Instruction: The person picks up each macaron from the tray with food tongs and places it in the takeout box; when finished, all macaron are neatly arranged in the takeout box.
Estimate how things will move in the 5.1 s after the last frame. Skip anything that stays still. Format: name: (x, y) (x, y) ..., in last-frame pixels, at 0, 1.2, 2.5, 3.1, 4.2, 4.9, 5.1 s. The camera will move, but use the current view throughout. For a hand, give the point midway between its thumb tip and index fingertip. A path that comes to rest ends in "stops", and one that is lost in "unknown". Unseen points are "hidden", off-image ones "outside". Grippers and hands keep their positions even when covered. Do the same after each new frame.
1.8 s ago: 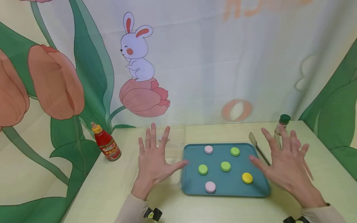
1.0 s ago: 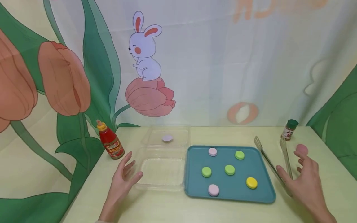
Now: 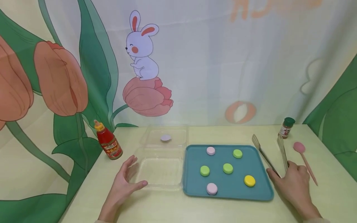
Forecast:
metal food tongs: (275, 161) (273, 150) (258, 164) (250, 157) (182, 151) (163, 158) (163, 159)
green macaron: (238, 153) (238, 153) (239, 153) (231, 145) (165, 145) (149, 158) (150, 159)
right hand: (272, 162) (269, 156) (259, 172) (253, 166) (196, 157) (174, 160) (174, 161)

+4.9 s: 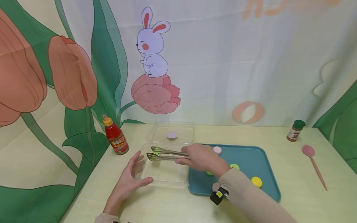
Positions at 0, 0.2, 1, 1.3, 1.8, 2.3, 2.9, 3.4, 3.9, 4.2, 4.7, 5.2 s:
metal food tongs: (171, 155) (171, 156) (172, 154) (185, 142) (218, 137) (244, 149) (257, 167) (271, 183) (281, 195) (282, 197) (280, 190) (259, 170)
yellow macaron: (257, 181) (257, 181) (257, 181) (257, 181) (257, 181) (257, 181) (257, 181) (257, 181) (257, 181) (258, 181) (257, 173) (235, 157)
right hand: (181, 157) (180, 159) (184, 158) (197, 153) (227, 151) (250, 162) (260, 177) (274, 192) (286, 206) (285, 208) (283, 202) (267, 182)

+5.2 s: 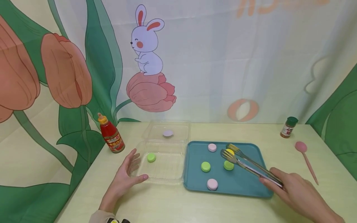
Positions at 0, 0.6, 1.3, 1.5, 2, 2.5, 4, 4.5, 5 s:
metal food tongs: (252, 166) (218, 155) (179, 155) (178, 155) (175, 155) (176, 153) (241, 153) (251, 170) (251, 174)
yellow macaron: (229, 153) (195, 146) (163, 152) (162, 154) (162, 156) stops
right hand: (260, 177) (226, 165) (190, 159) (188, 158) (186, 159) (186, 157) (249, 166) (258, 180) (258, 184)

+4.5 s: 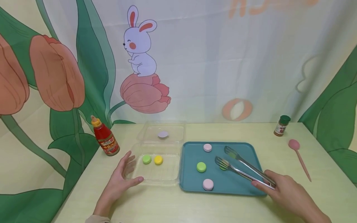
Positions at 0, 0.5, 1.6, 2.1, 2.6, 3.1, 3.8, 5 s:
metal food tongs: (246, 169) (246, 173) (244, 172) (233, 160) (208, 151) (190, 156) (182, 158) (212, 137)
green macaron: (224, 165) (224, 165) (224, 161) (213, 150) (187, 143) (171, 152) (170, 158) (169, 161)
right hand: (253, 179) (253, 182) (250, 181) (242, 170) (220, 160) (200, 161) (194, 162) (216, 145)

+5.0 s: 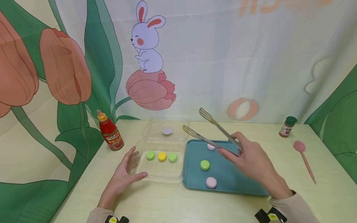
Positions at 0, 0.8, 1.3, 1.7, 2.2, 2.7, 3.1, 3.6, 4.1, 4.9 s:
metal food tongs: (216, 135) (231, 149) (231, 152) (230, 153) (228, 154) (227, 149) (211, 145) (176, 152) (165, 159) (162, 166)
pink macaron: (211, 146) (211, 146) (211, 146) (211, 146) (212, 146) (208, 139) (190, 133) (155, 145) (146, 156) (148, 166)
right hand: (220, 144) (234, 153) (235, 155) (233, 158) (233, 161) (233, 157) (220, 154) (191, 160) (178, 163) (172, 166)

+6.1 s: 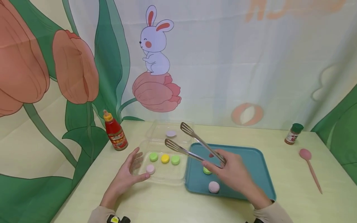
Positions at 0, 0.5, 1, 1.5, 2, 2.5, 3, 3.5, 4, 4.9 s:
metal food tongs: (197, 147) (220, 152) (231, 169) (229, 175) (228, 175) (227, 172) (226, 165) (203, 162) (183, 171) (174, 171)
green macaron: (207, 170) (207, 170) (207, 170) (207, 170) (209, 167) (209, 162) (206, 154) (183, 153) (165, 167) (160, 170)
right hand: (202, 157) (225, 162) (236, 177) (235, 183) (234, 182) (234, 180) (233, 175) (214, 171) (195, 176) (184, 174)

